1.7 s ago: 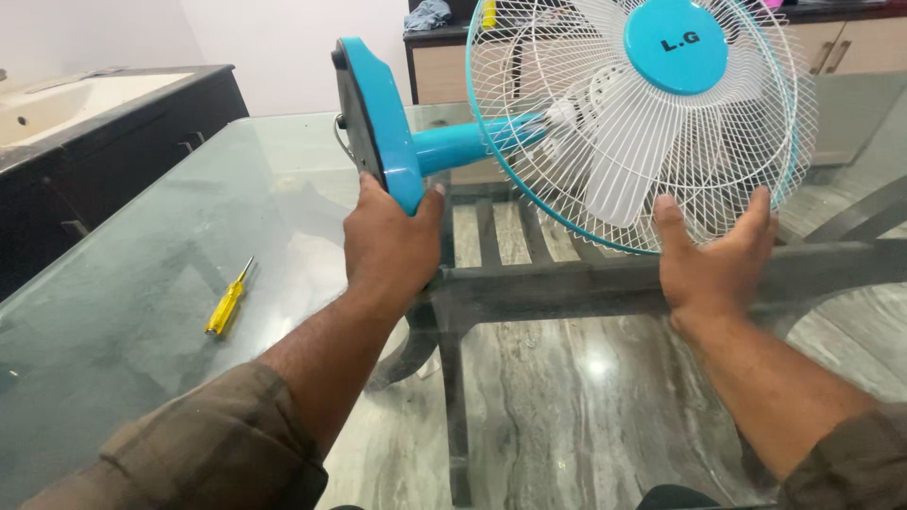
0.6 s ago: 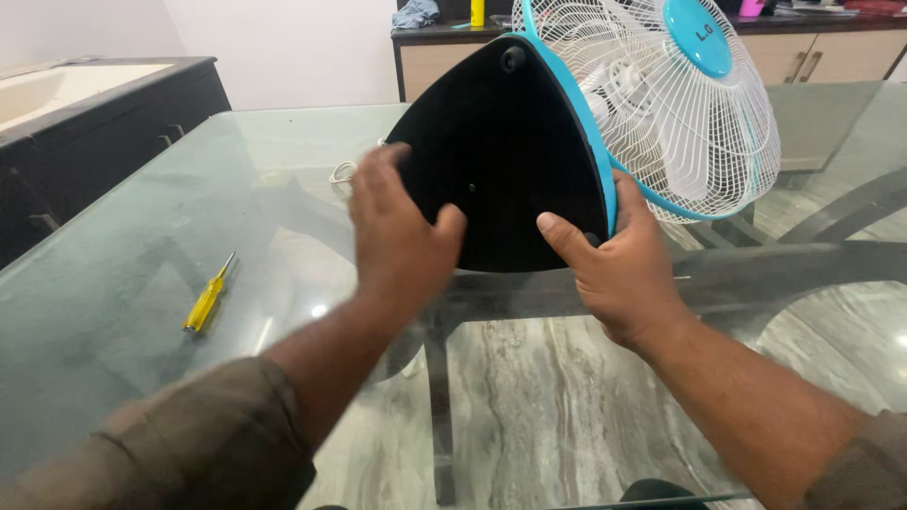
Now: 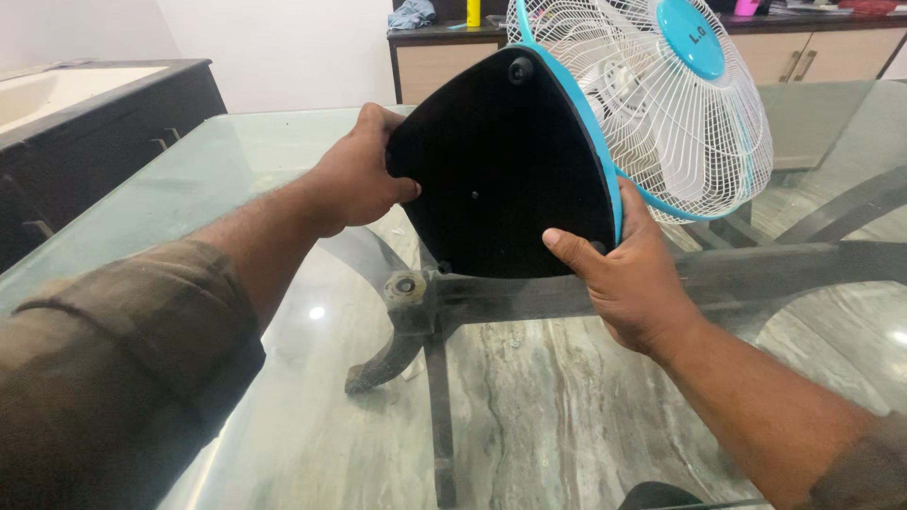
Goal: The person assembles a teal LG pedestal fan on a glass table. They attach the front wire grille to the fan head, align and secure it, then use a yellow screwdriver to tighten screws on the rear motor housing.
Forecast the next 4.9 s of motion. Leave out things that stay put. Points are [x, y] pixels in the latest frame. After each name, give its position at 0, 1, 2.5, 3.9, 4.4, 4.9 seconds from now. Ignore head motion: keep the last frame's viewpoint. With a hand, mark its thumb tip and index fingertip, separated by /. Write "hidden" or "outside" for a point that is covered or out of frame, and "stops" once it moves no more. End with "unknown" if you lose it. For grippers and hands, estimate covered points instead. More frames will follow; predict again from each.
teal and white table fan: [553, 139] [516, 135] [518, 110] [518, 110] [518, 110] [513, 123]
yellow screwdriver: [184, 312] [184, 312] [184, 312] [551, 342] [655, 257] [660, 205]
left hand: [413, 189]/[398, 128] [403, 185]/[390, 142] [359, 276]/[344, 249] [522, 294]/[518, 295] [429, 227]/[357, 188] [421, 213]/[397, 165]
right hand: [546, 238]/[571, 171] [573, 213]/[576, 167] [557, 268]/[573, 262] [520, 318]/[520, 333] [615, 229]/[613, 245] [611, 190]/[651, 148]

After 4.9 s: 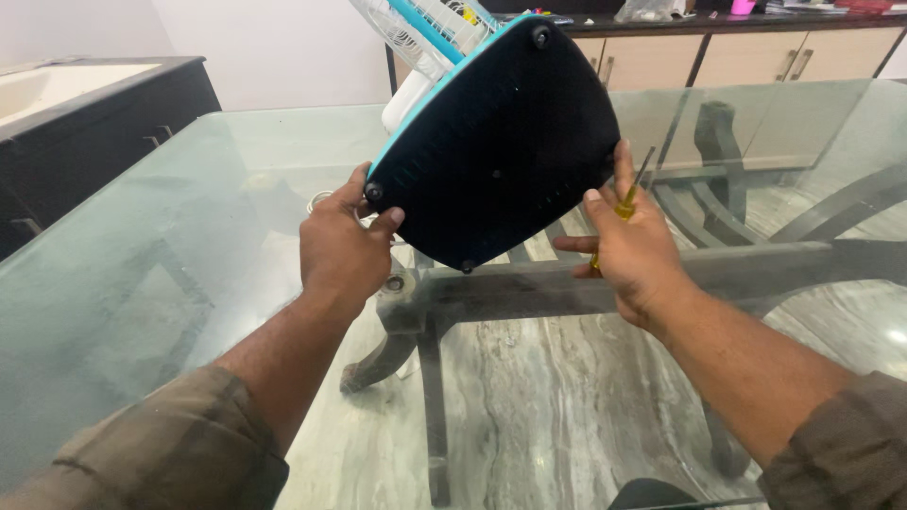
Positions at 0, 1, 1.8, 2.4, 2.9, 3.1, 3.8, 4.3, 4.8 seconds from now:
yellow screwdriver: [624, 213] [570, 252] [554, 276] [540, 246] [479, 285] [482, 294] stops
left hand: [398, 216]/[373, 167] [401, 267]/[365, 238] [461, 309]/[450, 304] [462, 313]/[449, 309] [470, 333]/[472, 271] [473, 332]/[471, 278] [466, 323]/[466, 282] stops
right hand: [589, 191]/[631, 147] [544, 253]/[557, 244] [533, 275]/[555, 254] [552, 271]/[552, 252] [492, 299]/[496, 327] [487, 296]/[476, 324] [489, 295]/[476, 319] [488, 289]/[478, 314] [492, 288]/[479, 314]

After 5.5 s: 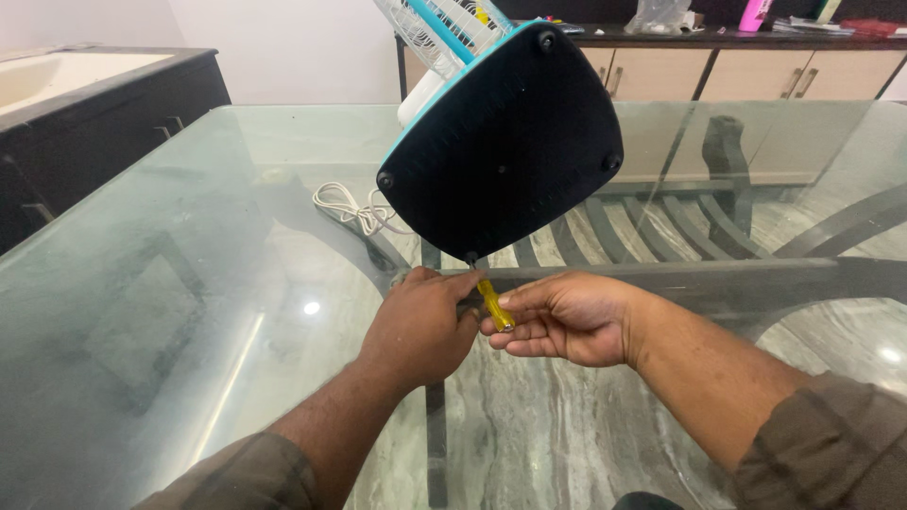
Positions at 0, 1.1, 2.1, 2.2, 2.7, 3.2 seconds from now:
left hand: [470, 316]/[477, 273] [463, 320]/[476, 272] [514, 331]/[480, 271] stops
right hand: [505, 290]/[488, 314] [483, 289]/[485, 314] stops

